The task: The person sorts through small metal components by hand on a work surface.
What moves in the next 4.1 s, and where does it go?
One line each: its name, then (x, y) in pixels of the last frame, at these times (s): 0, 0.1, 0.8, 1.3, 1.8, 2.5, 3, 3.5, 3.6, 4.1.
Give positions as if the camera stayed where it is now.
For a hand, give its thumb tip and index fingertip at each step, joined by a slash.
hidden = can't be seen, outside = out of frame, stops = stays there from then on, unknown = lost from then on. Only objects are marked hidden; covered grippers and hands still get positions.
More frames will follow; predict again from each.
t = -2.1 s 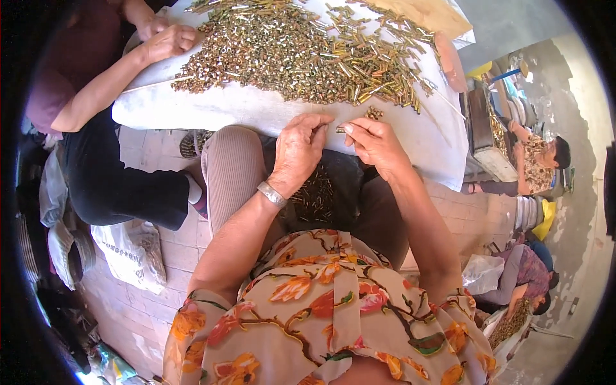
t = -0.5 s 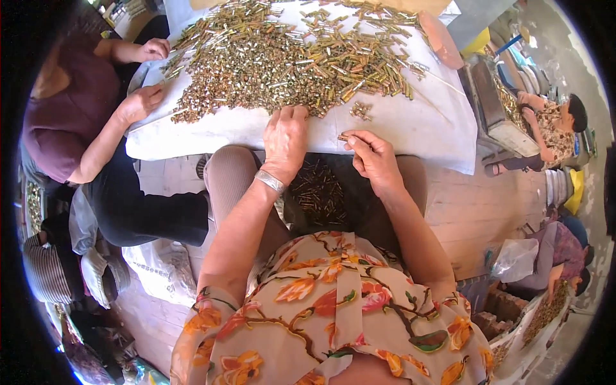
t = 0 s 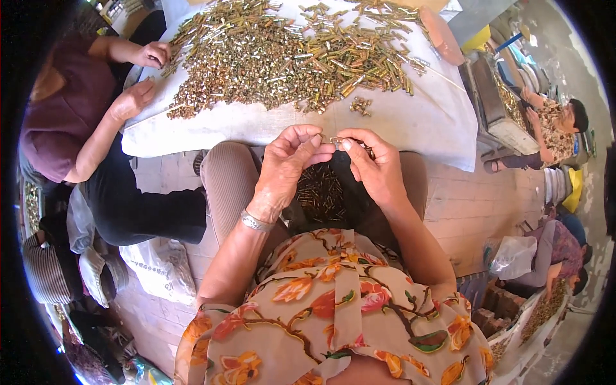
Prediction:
brass metal sleeve: (337, 141) (336, 141) (332, 152) (332, 194) hidden hidden hidden hidden hidden hidden
small metal nut: (322, 139) (322, 141) (324, 152) hidden hidden hidden hidden hidden hidden hidden
brass metal sleeve: hidden hidden hidden hidden hidden hidden (340, 134) (331, 148) (331, 150) (334, 162)
left hand: (314, 137)/(319, 131) (312, 140)/(317, 134) (320, 157)/(319, 148) (326, 195)/(330, 175) (306, 115)/(303, 109) (301, 115)/(304, 107) (314, 144)/(317, 133) (316, 157)/(318, 147) (316, 158)/(319, 148) (319, 168)/(324, 156)
right hand: (347, 144)/(341, 137) (348, 147)/(342, 140) (345, 158)/(344, 149) (344, 187)/(332, 184) (359, 94)/(358, 88) (356, 96)/(351, 91) (351, 132)/(351, 125) (346, 150)/(347, 139) (346, 152)/(347, 141) (349, 161)/(343, 152)

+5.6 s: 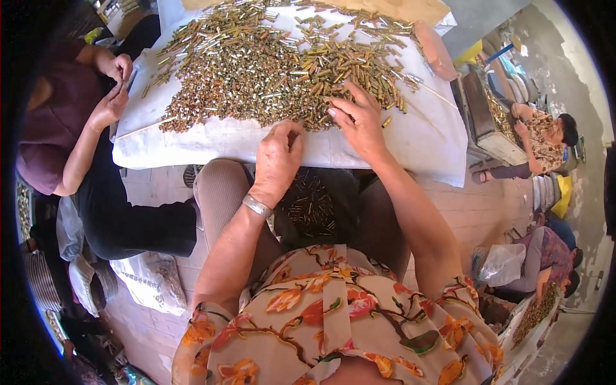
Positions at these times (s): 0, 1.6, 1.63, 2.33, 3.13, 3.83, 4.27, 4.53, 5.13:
brass metal sleeve: hidden (330, 181) (330, 182) (332, 206) hidden hidden hidden hidden hidden
brass metal sleeve: hidden hidden hidden hidden hidden (336, 147) (356, 147) (356, 150) (340, 169)
left hand: (297, 139)/(297, 130) (315, 191)/(317, 178) (315, 191)/(316, 178) (327, 213)/(324, 196) (307, 131)/(303, 122) (303, 132)/(304, 126) (336, 140)/(335, 135) (334, 140)/(335, 134) (326, 172)/(329, 165)
right hand: (332, 111)/(332, 100) (340, 186)/(340, 172) (341, 186)/(340, 172) (344, 199)/(333, 199) (359, 115)/(366, 115) (341, 143)/(341, 137) (362, 144)/(363, 139) (366, 149)/(364, 145) (353, 172)/(355, 162)

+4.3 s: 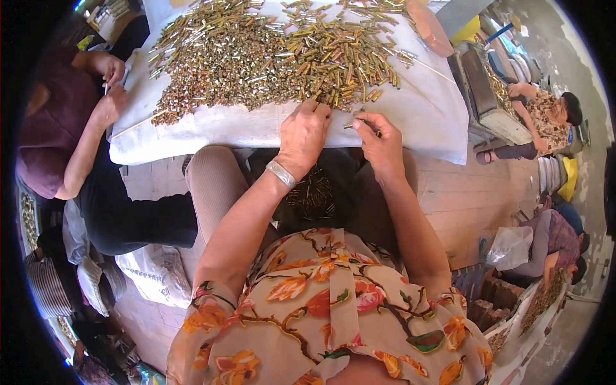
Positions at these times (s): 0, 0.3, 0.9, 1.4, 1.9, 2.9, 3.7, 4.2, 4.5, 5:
brass metal sleeve: (349, 125) (348, 127) (329, 147) (330, 154) (327, 178) (315, 164) (316, 159) hidden hidden hidden
left hand: (328, 120)/(326, 114) (326, 119)/(326, 113) (314, 151)/(318, 143) (315, 161)/(318, 148) (318, 178)/(319, 168) (299, 164)/(310, 156) (306, 161)/(312, 154) (302, 121)/(297, 111) (307, 111)/(303, 105) (300, 132)/(305, 124)
right hand: (355, 122)/(356, 117) (357, 126)/(356, 122) (343, 149)/(344, 139) (342, 154)/(340, 148) (341, 171)/(332, 171) (328, 155)/(323, 168) (327, 157)/(327, 156) (338, 120)/(335, 116) (338, 112)/(329, 102) (334, 143)/(330, 130)

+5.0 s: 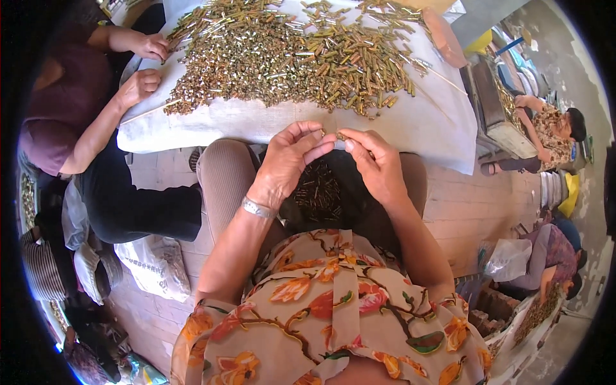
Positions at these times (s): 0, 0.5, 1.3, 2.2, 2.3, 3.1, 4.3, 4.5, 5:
brass metal sleeve: (342, 137) (338, 156) (333, 159) (335, 176) (335, 175) hidden hidden hidden hidden
left hand: (317, 131)/(322, 124) (317, 155)/(321, 147) (325, 164)/(324, 150) (325, 176)/(330, 171) (325, 175)/(330, 170) (332, 114)/(326, 106) (324, 166)/(322, 148) stops
right hand: (350, 145)/(347, 133) (351, 161)/(349, 150) (347, 165)/(343, 153) (350, 172)/(341, 168) (350, 172)/(340, 168) (371, 113)/(368, 106) (352, 167)/(348, 157) stops

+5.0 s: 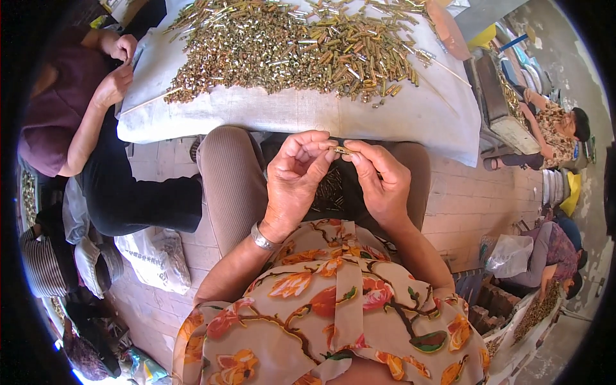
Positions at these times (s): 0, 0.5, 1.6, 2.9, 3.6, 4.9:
brass metal sleeve: (341, 150) (345, 185) hidden hidden hidden hidden
brass metal sleeve: hidden hidden hidden (337, 147) (327, 172) hidden
left hand: (329, 154)/(324, 135) (338, 188)/(342, 181) (327, 104)/(331, 93) (324, 153)/(324, 141) (323, 160)/(326, 145) (321, 140)/(330, 134)
right hand: (356, 156)/(351, 145) (357, 173)/(343, 176) (362, 96)/(358, 86) (352, 154)/(349, 141) (340, 168)/(327, 165) (358, 145)/(362, 137)

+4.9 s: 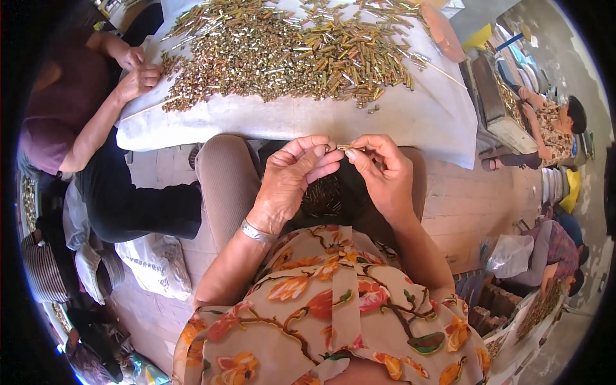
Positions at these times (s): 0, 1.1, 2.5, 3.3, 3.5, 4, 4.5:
brass metal sleeve: (345, 147) (335, 156) (337, 173) hidden hidden hidden hidden
left hand: (317, 147)/(326, 140) (323, 162)/(316, 140) (324, 172)/(328, 167) (340, 143)/(341, 139) (364, 113)/(359, 100) (329, 113)/(328, 106) (326, 132)/(330, 125)
right hand: (353, 151)/(357, 143) (347, 164)/(350, 154) (349, 169)/(340, 167) (381, 131)/(370, 138) (379, 92)/(385, 92) (364, 97)/(366, 91) (366, 128)/(363, 120)

